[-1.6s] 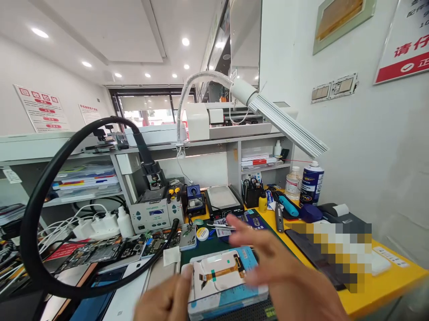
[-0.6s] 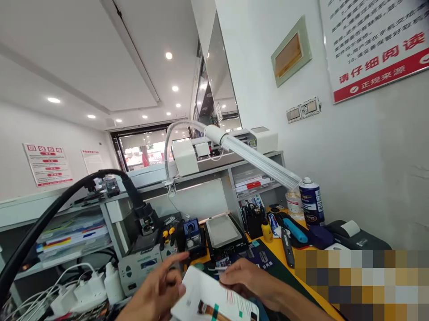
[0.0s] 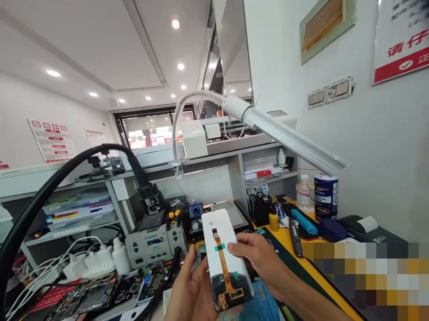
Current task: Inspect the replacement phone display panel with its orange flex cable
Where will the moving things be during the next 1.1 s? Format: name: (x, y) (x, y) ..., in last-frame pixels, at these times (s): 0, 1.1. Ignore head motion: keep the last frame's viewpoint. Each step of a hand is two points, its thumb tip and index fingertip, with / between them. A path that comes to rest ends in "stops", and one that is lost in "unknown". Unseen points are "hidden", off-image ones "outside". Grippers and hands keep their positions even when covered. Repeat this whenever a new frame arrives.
phone display panel with orange flex cable: (227, 259) (199, 269)
left hand: (200, 243)/(228, 248) (189, 258)/(218, 258)
right hand: (226, 244)/(225, 253) (222, 260)/(220, 260)

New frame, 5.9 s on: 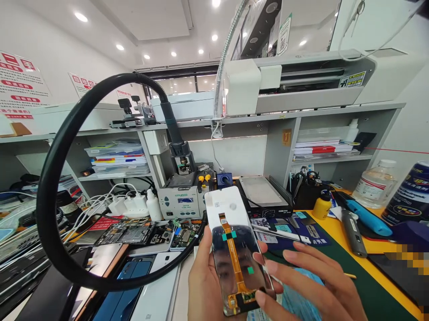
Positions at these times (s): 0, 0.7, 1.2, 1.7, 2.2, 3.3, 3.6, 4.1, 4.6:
left hand: (217, 228)/(245, 231) (216, 227)/(250, 233) (214, 227)/(251, 232) (214, 233)/(244, 234) (210, 230)/(245, 242) (214, 228)/(252, 234) stops
right hand: (276, 297)/(259, 299) (280, 306)/(262, 290) (281, 305)/(262, 297) (275, 296)/(260, 301) (271, 304)/(254, 304) (264, 305)/(250, 299) (257, 295)/(243, 298) (270, 304)/(254, 300) (274, 291)/(257, 299)

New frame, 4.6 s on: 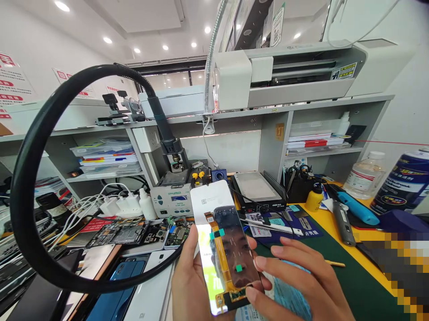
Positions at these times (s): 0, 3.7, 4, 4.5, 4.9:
right hand: (264, 285)/(248, 294) (266, 288)/(244, 298) (261, 287)/(243, 295) (247, 295)/(235, 296) (250, 296)/(235, 301)

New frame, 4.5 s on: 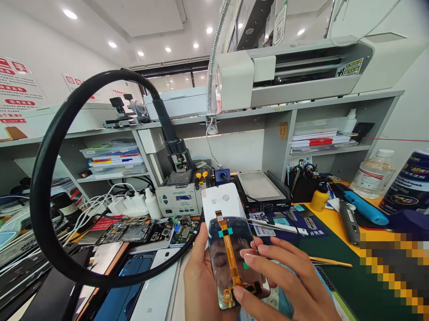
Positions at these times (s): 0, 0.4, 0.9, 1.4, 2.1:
left hand: (213, 225)/(243, 223) (212, 225)/(249, 233) (211, 225)/(243, 228) (210, 226)/(243, 227) (209, 225)/(250, 231)
right hand: (252, 292)/(240, 293) (254, 293)/(240, 298) (254, 296)/(240, 295) (260, 301)/(243, 302) (266, 299)/(251, 299)

